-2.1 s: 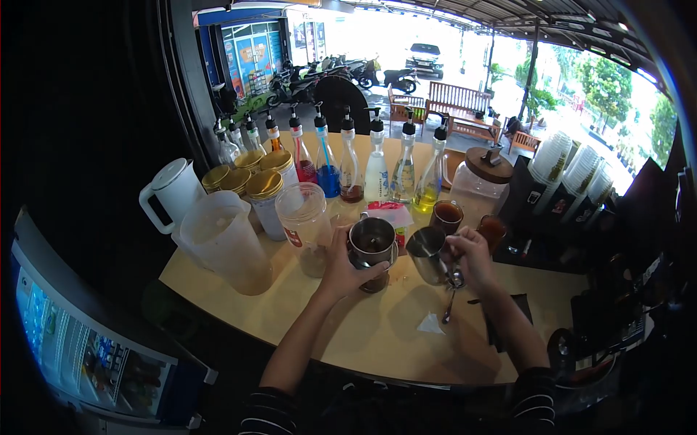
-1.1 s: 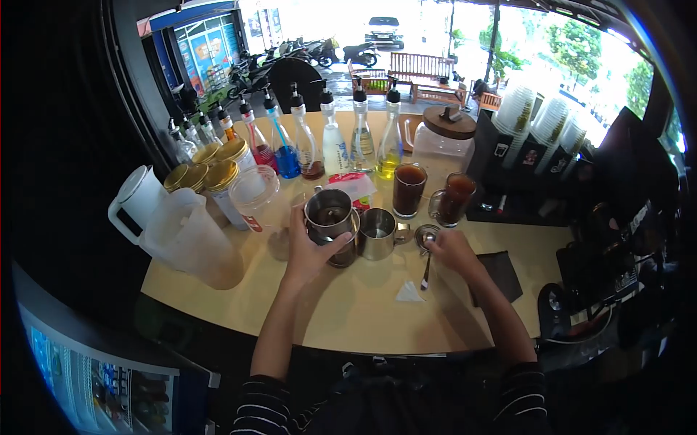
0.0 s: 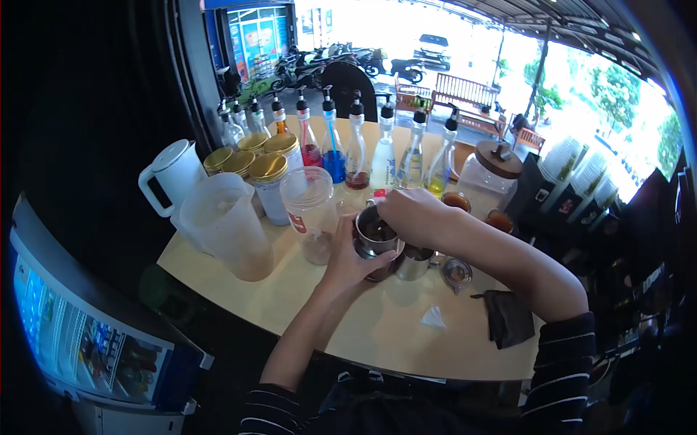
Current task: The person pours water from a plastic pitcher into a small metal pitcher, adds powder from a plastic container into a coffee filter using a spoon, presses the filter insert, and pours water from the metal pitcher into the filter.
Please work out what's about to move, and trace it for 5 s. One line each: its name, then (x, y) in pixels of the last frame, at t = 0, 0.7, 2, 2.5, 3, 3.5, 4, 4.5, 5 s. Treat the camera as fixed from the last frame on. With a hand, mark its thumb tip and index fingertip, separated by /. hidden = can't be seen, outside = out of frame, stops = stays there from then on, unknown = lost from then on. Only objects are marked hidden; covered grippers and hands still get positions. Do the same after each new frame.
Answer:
metal drip coffee filter: (377, 234) (377, 234) hidden (379, 233) (377, 233) (380, 230) (379, 218) stops
metal spoon: (380, 224) (382, 222) (380, 222) (384, 221) (383, 225) (387, 220) (394, 211) stops
right hand: (399, 225)/(398, 221) (403, 225)/(392, 214) (392, 221)/(385, 212) (402, 219)/(390, 215) (397, 226)/(388, 217) (402, 227)/(395, 217) (418, 221)/(397, 204) (422, 223)/(404, 213) (409, 227)/(405, 214)

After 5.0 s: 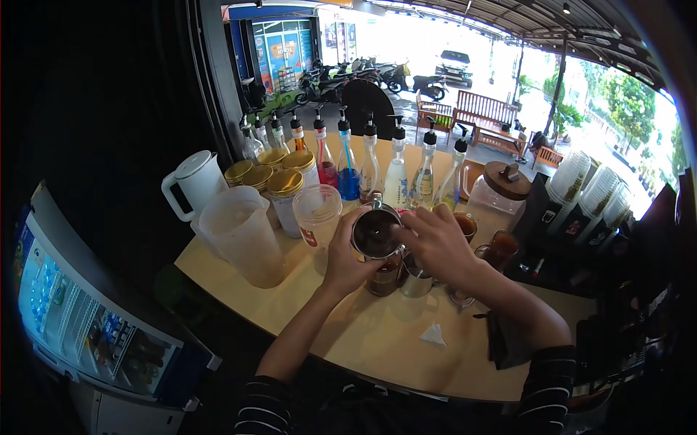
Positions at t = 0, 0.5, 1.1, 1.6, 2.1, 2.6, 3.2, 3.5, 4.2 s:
metal drip coffee filter: (377, 235) (379, 234) (387, 236) (383, 234) (378, 237) (378, 238) (382, 248) stops
metal spoon: (390, 231) (390, 232) (397, 224) (394, 232) (387, 238) (388, 241) (388, 244) (389, 248) (394, 246)
left hand: (390, 256)/(366, 209) (395, 256)/(368, 207) (399, 256)/(376, 211) (394, 257)/(372, 208) (389, 257)/(370, 210) (389, 260)/(371, 211) (385, 268)/(382, 220) (384, 270)/(385, 223) (399, 267)/(378, 222)
right hand: (408, 246)/(404, 233) (409, 253)/(405, 241) (415, 249)/(405, 224) (412, 252)/(404, 237) (405, 252)/(398, 243) (405, 255)/(402, 244) (407, 250)/(404, 243) (407, 261)/(403, 257) (411, 257)/(403, 244)

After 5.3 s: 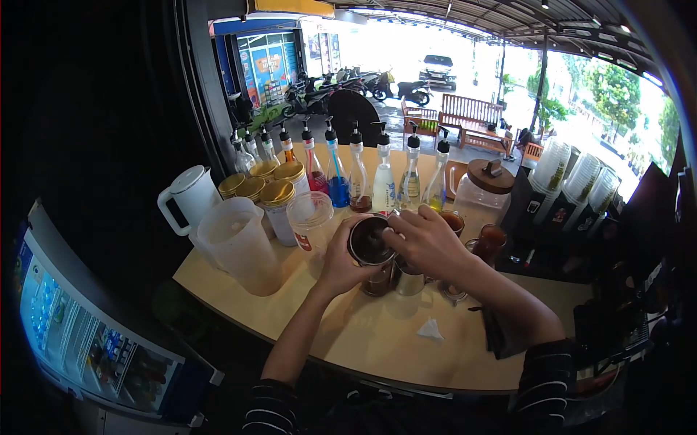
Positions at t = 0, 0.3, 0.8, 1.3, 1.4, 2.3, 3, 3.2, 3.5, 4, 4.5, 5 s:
right hand: (398, 250)/(392, 241) (403, 243)/(394, 231) (399, 235)/(394, 230) (395, 243)/(395, 240) (395, 239)/(395, 236) (396, 246)/(391, 231) (397, 243)/(392, 231) (398, 237)/(389, 225) (395, 246)/(390, 237) (396, 244)/(392, 241) (393, 249)/(388, 243) (395, 240)/(393, 235)

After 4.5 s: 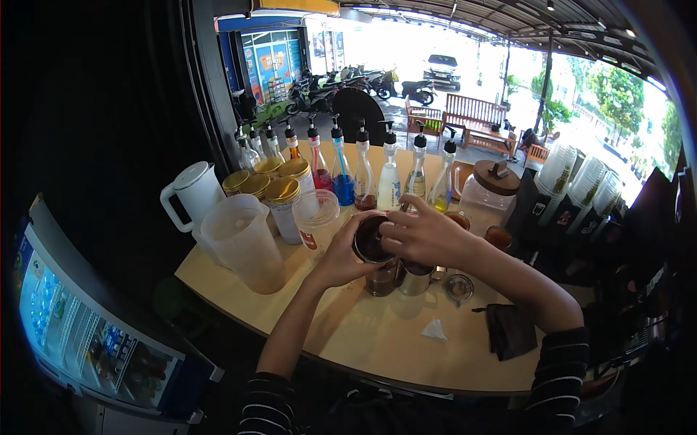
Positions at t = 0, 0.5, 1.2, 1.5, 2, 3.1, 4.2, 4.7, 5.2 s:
small steel pitcher: (416, 277) (416, 277) (416, 277) (416, 277) (416, 277) (442, 253) (409, 210) stops
metal spoon: (380, 234) (382, 231) (388, 233) (387, 236) (390, 225) (351, 229) hidden (352, 226) (350, 222)
left hand: (386, 266)/(378, 212) (385, 263)/(375, 212) (392, 262)/(370, 222) (390, 261)/(366, 218) (387, 235)/(381, 227) (342, 225)/(342, 225) unknown
right hand: (401, 249)/(395, 243) (403, 239)/(400, 235) (409, 240)/(403, 226) (398, 241)/(396, 229) (393, 233)/(391, 216) (464, 240)/(464, 244) (415, 192)/(427, 191) (415, 194)/(421, 191) (418, 193)/(427, 190)

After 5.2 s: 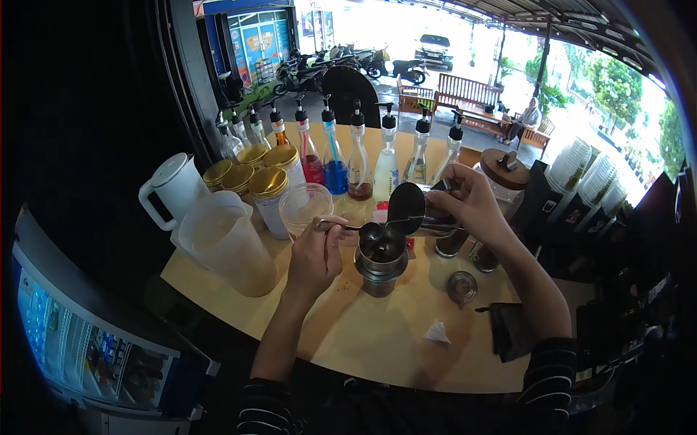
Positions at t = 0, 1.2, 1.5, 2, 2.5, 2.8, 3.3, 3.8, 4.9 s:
small steel pitcher: (421, 210) (420, 201) (418, 204) (416, 205) (434, 206) (438, 211) (449, 230) (429, 276) (431, 309)
metal spoon: (347, 227) (333, 228) (335, 229) (334, 231) (338, 233) (341, 234) (343, 234) (354, 231) (400, 259)
left hand: (337, 227)/(342, 222) (317, 226)/(323, 222) (321, 228)/(325, 225) (320, 232)/(326, 227) (324, 233)/(329, 228) (326, 234)/(332, 229) (329, 235)/(334, 230) (345, 234)/(350, 227) (403, 274)/(370, 223)
right hand: (429, 193)/(439, 189) (427, 184)/(444, 185) (427, 187)/(445, 186) (421, 186)/(436, 184) (439, 186)/(456, 187) (446, 190)/(462, 189) (464, 206)/(474, 207) (443, 261)/(452, 263) (408, 273)/(400, 257)

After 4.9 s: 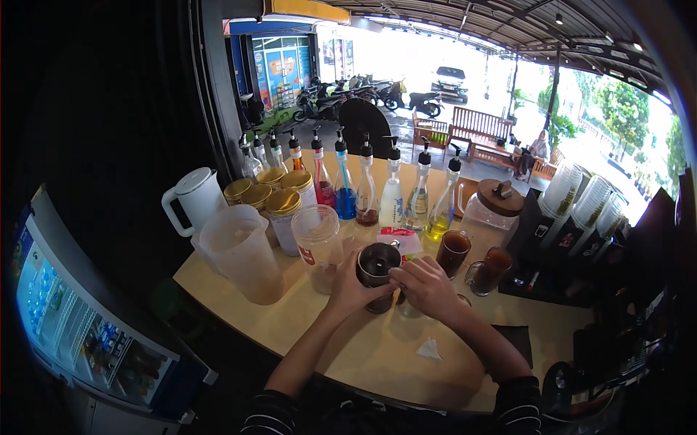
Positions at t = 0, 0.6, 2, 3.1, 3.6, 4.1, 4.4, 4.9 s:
metal drip coffee filter: (378, 266) (377, 261) stops
metal spoon: (393, 273) (389, 280) (406, 256) (407, 260) (407, 261) (402, 266) (399, 268) (399, 244)
left hand: (396, 287)/(370, 241) (390, 281)/(370, 239) (391, 279)/(375, 231) (393, 269)/(363, 230) (396, 273)/(362, 231) (389, 270)/(361, 230) (395, 267)/(358, 233) (384, 276)/(377, 230)
right hand: (400, 286)/(393, 271) (391, 289)/(389, 279) (410, 263)/(407, 260) (412, 259)/(409, 252) (407, 260)/(403, 254) (403, 266)/(400, 261) (399, 263)/(398, 257) (408, 243)/(403, 243)

